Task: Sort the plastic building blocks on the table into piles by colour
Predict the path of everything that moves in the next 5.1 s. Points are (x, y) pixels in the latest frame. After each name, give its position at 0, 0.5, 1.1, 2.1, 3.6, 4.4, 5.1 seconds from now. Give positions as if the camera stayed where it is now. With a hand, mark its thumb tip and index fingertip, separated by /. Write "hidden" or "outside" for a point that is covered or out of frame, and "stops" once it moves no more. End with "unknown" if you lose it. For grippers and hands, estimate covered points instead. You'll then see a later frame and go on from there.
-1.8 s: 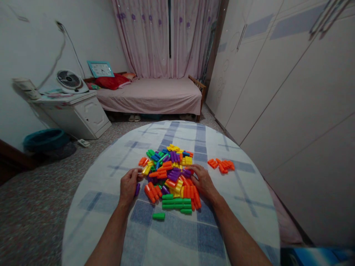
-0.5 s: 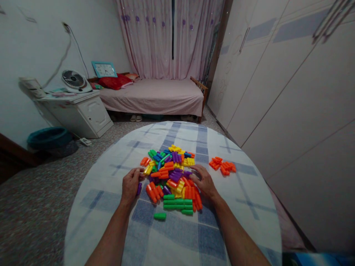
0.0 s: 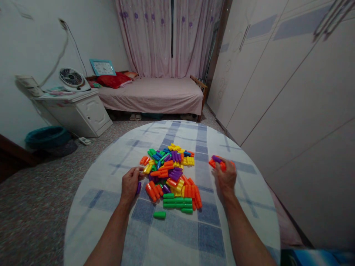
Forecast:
purple block: (216, 159) (235, 163) (245, 171) stops
long purple block: (175, 174) (175, 174) (175, 174) (175, 175) (222, 163) stops
right hand: (218, 163)/(218, 159) (234, 166)/(238, 162) (187, 171)/(189, 162) (178, 179)/(175, 170) (200, 167)/(197, 162) (180, 166)/(176, 159) (193, 170)/(191, 161)

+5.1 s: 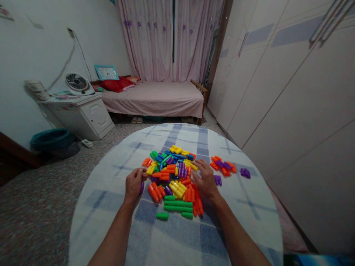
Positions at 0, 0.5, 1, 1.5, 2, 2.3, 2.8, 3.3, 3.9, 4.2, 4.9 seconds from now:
purple block: (245, 173) (245, 173) (245, 173) (245, 173) (238, 166) (217, 170) (199, 176) hidden hidden hidden hidden
long purple block: (223, 165) (221, 164) (200, 180) (200, 181) (200, 181) (200, 181) (194, 181) (193, 174) stops
purple three-peg block: (217, 180) (217, 180) (212, 180) (209, 180) (209, 180) (209, 180) (201, 181) (201, 177) stops
orange block: (199, 209) (199, 209) (199, 209) (199, 209) (199, 209) (199, 209) (199, 209) (199, 209) (196, 207) (200, 188) (192, 191)
long orange block: (196, 194) (196, 194) (196, 194) (196, 194) (196, 194) (196, 194) (196, 194) (196, 194) (191, 193) (188, 183) (174, 181)
left hand: (143, 169)/(146, 170) (144, 169)/(146, 170) (143, 170)/(146, 170) (143, 169)/(146, 170) (144, 169)/(146, 170) (144, 169)/(146, 170) (144, 169)/(146, 170) (144, 169)/(146, 170) (144, 170)/(146, 170) (144, 169)/(146, 170) (175, 184)/(172, 172)
right hand: (194, 171)/(192, 163) (221, 165)/(220, 160) (207, 178)/(207, 172) (226, 170)/(226, 163) (239, 168)/(238, 161) (219, 172)/(217, 165) (201, 177)/(201, 166) (217, 165)/(222, 158) (195, 196)/(189, 185) (201, 187)/(196, 182) (190, 180)/(184, 181)

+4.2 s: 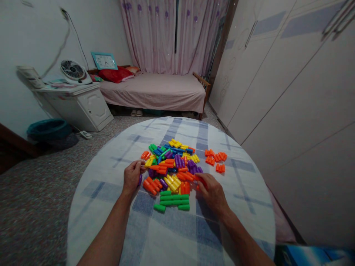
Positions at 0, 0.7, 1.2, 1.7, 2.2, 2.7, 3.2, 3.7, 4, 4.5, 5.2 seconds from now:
orange block: (198, 182) (190, 185) (201, 171) (183, 176) (227, 163) (233, 163) (227, 160) (227, 160) (227, 160) hidden hidden
long orange block: (186, 177) (172, 175) (163, 169) (167, 176) (139, 165) (143, 165) (143, 166) (167, 174) (177, 176) (229, 159) (226, 159)
left hand: (142, 162)/(144, 163) (173, 177)/(170, 165) (161, 168)/(157, 166) (170, 176)/(165, 172) (141, 163)/(136, 163) (144, 164)/(140, 164) (144, 165)/(140, 164) (165, 178)/(164, 172) (165, 179)/(167, 172) (132, 163)/(136, 161) (135, 162)/(139, 161)
right hand: (199, 181)/(194, 176) (188, 174)/(182, 174) (200, 168)/(195, 170) (182, 177)/(180, 181) (224, 160)/(223, 161) (234, 157)/(231, 157) (233, 158)/(237, 154) (178, 182)/(176, 171) (188, 174)/(187, 170) (234, 163)/(235, 162) (227, 165)/(226, 162)

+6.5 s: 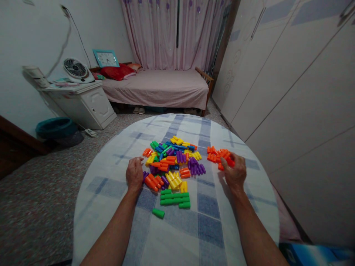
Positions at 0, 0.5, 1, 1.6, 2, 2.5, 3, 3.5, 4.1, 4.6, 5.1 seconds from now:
orange three-peg block: (185, 173) (185, 173) (184, 173) (193, 171) (222, 161) (222, 164) (222, 164) (222, 164) (222, 164) (222, 164) hidden
orange block: (156, 183) (156, 183) (156, 183) (156, 183) (156, 183) (156, 183) (155, 185) (155, 185) (172, 168) (184, 163) (231, 161)
orange block: (150, 182) (150, 182) (150, 182) (150, 182) (150, 182) (150, 182) (149, 182) (149, 182) (159, 166) (157, 168) (140, 161)
left hand: (137, 160)/(143, 160) (137, 160)/(143, 160) (137, 160)/(144, 160) (138, 160)/(144, 160) (138, 160)/(144, 160) (138, 159)/(144, 160) (139, 159)/(144, 159) (139, 159)/(145, 159) (145, 168)/(149, 159) (156, 168)/(157, 165) (142, 161)/(141, 158)
right hand: (222, 158)/(227, 154) (226, 160)/(232, 154) (191, 178)/(187, 170) (194, 173)/(193, 167) (220, 159)/(221, 157) (212, 163)/(211, 159) (158, 193)/(157, 182) (157, 189)/(155, 179) (176, 171)/(174, 169) (190, 163)/(186, 166) (231, 157)/(230, 157)

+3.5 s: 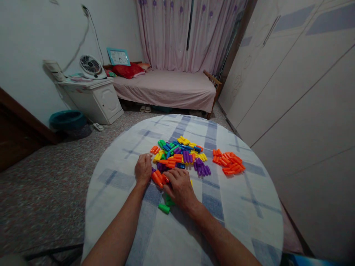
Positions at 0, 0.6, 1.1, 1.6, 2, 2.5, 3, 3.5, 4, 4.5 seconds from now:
purple three-peg block: (207, 171) (207, 171) (207, 171) (207, 171) (207, 171) (207, 171) (207, 171) (207, 171) (205, 171) (199, 174)
orange block: (162, 181) (180, 166) (192, 163) (237, 165) (239, 163) (241, 165) hidden hidden hidden hidden
orange block: (156, 177) (167, 164) (165, 165) (149, 157) (155, 161) (179, 170) (228, 159) (235, 158) (238, 160) hidden
left hand: (147, 155)/(152, 156) (155, 164)/(158, 155) (165, 165)/(165, 162) (151, 157)/(150, 154) (158, 161)/(158, 157) (176, 173)/(179, 162) (160, 161)/(161, 153) (161, 159)/(162, 156) stops
right hand: (164, 185)/(163, 175) (183, 169)/(181, 168) (198, 162)/(193, 166) (237, 161)/(235, 161) (237, 159)/(238, 155) (180, 177)/(176, 168) (226, 157)/(226, 155) (235, 155)/(234, 153) (207, 157)/(206, 152) (200, 155)/(196, 153)

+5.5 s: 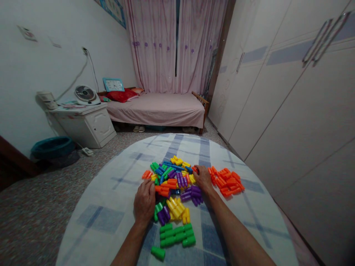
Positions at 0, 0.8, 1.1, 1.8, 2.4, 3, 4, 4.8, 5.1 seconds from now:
small orange block: (195, 169) (226, 174) (226, 176) hidden hidden hidden hidden hidden hidden
small orange block: (147, 174) (147, 174) (147, 174) (148, 174) (147, 174) (166, 178) (167, 191) (164, 188) (165, 188)
stepped orange block: (166, 188) (166, 188) (166, 188) (166, 188) (166, 188) (170, 188) (181, 185) (233, 180) (233, 181)
left hand: (153, 185)/(155, 182) (153, 185)/(156, 182) (147, 185)/(151, 180) (147, 177)/(148, 174) (149, 175)/(146, 174) (166, 180)/(164, 173) (175, 193)/(175, 186) (169, 189)/(166, 182) (169, 190)/(167, 183)
right hand: (195, 171)/(194, 167) (226, 175)/(224, 171) (204, 187)/(201, 182) (204, 187)/(200, 185) (204, 187)/(200, 186) (204, 187)/(199, 186) (194, 193)/(192, 180) (230, 179)/(231, 177) (230, 179)/(233, 175)

